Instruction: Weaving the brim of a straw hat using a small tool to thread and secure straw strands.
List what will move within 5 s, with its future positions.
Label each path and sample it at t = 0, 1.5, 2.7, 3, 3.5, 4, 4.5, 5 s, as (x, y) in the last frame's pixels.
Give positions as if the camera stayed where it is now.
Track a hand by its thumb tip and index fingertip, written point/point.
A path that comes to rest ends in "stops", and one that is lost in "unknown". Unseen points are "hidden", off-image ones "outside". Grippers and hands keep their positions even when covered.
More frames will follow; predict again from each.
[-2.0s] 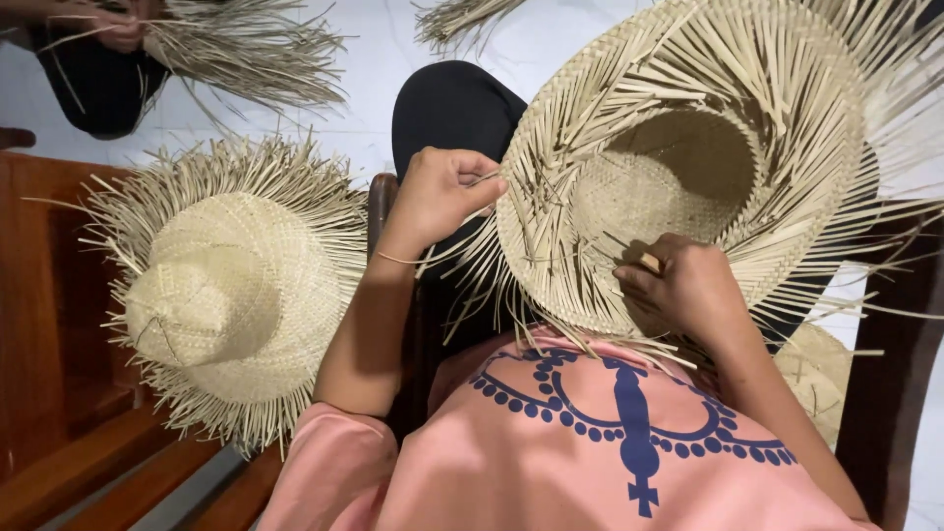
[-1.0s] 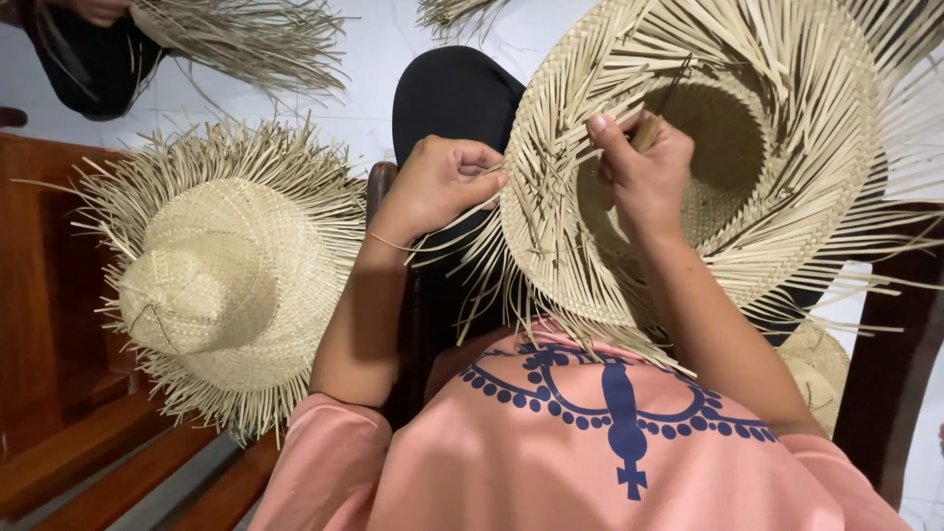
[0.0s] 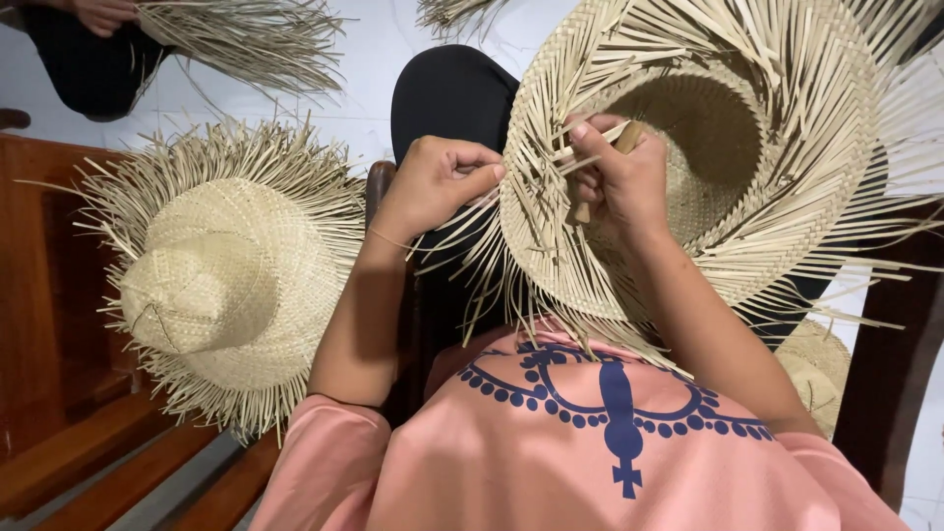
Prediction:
small wooden-handled weaving tool: (622, 145) (635, 142) (634, 144) (583, 184) (668, 171) (548, 213) stops
left hand: (500, 176)/(510, 172) (497, 181)/(513, 176) (502, 187)/(507, 179) (504, 187)/(508, 173) (500, 186)/(507, 172) (501, 198)/(506, 176) (498, 186)/(506, 177) (499, 176)/(508, 176)
right hand: (574, 126)/(578, 128) (584, 124)/(586, 122) (597, 131)/(608, 135) (516, 205)/(567, 156) (631, 184)/(685, 113) (554, 240)/(541, 214) (563, 245)/(539, 211) (554, 237)/(535, 209)

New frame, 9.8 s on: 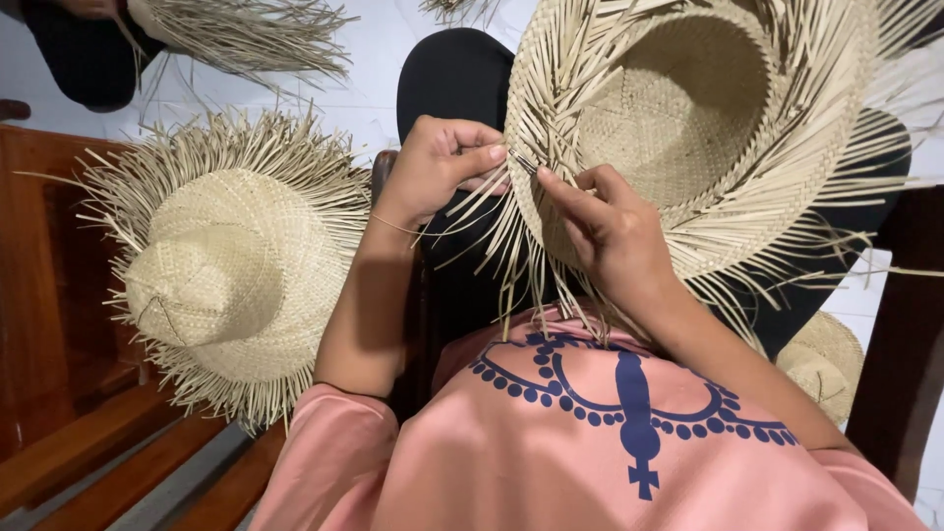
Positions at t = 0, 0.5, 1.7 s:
left hand: (505, 151)/(513, 149) (502, 149)/(511, 151) (477, 127)/(496, 125)
right hand: (563, 207)/(543, 180) (547, 196)/(538, 170) (542, 197)/(545, 173)

